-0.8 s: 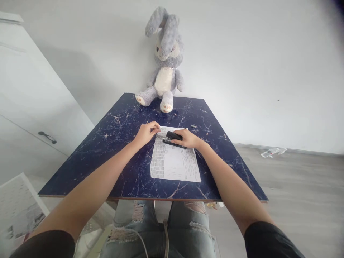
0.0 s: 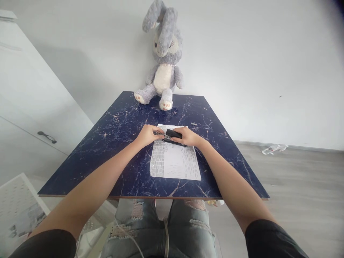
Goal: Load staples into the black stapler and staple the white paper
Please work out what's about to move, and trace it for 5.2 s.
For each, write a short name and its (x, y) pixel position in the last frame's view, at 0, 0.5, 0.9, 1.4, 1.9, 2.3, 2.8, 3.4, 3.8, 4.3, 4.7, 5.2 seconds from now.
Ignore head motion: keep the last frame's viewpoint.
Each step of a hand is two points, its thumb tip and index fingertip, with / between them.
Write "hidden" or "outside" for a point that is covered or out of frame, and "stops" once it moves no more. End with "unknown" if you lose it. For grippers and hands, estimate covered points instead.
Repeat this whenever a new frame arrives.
black stapler: (175, 137) (175, 137) (175, 137) (174, 134) (188, 122) (185, 124) (186, 124) (185, 126) (183, 128) (191, 121) (197, 116) (165, 139)
white printed paper: (175, 155) (175, 155) (175, 155) (175, 155) (174, 155) (173, 156) (170, 156) (167, 158) stops
left hand: (164, 137)/(165, 135) (162, 138)/(165, 136) (157, 137)/(161, 136) (164, 133)/(164, 129) (164, 137)/(168, 132) (161, 132)/(167, 129) (159, 133)/(165, 130) (161, 134)/(163, 130) (160, 135)/(163, 131) (160, 135)/(163, 131) (159, 134)/(162, 131) (152, 131)/(155, 128)
right hand: (171, 139)/(178, 139) (171, 139)/(178, 139) (172, 139)/(179, 138) (172, 134)/(178, 134) (189, 122)/(185, 118) (187, 123)/(182, 119) (185, 124)/(180, 120) (184, 128)/(179, 123) (182, 118)/(178, 116) (175, 130)/(175, 123) (199, 121)/(200, 116) (164, 141)/(167, 138)

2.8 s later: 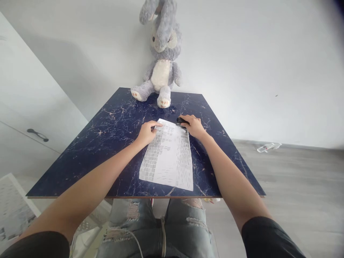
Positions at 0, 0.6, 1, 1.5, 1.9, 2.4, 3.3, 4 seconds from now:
black stapler: (183, 122) (183, 124) (180, 126) (189, 119) (195, 113) (162, 137) (200, 148) (185, 142)
white printed paper: (168, 154) (164, 156) (164, 156) (163, 158) (163, 157) (163, 156) (200, 164) (181, 158)
left hand: (156, 130)/(162, 127) (158, 132)/(160, 128) (158, 132)/(160, 128) (158, 133)/(160, 129) (156, 132)/(159, 128) (149, 128)/(152, 126) (152, 126)/(154, 128) (75, 106)/(80, 116)
right hand: (182, 122)/(178, 117) (182, 126)/(177, 121) (180, 116)/(176, 114) (172, 128)/(172, 121) (197, 118)/(198, 114) (162, 139)/(165, 136) (204, 138)/(205, 140) (176, 124)/(176, 118)

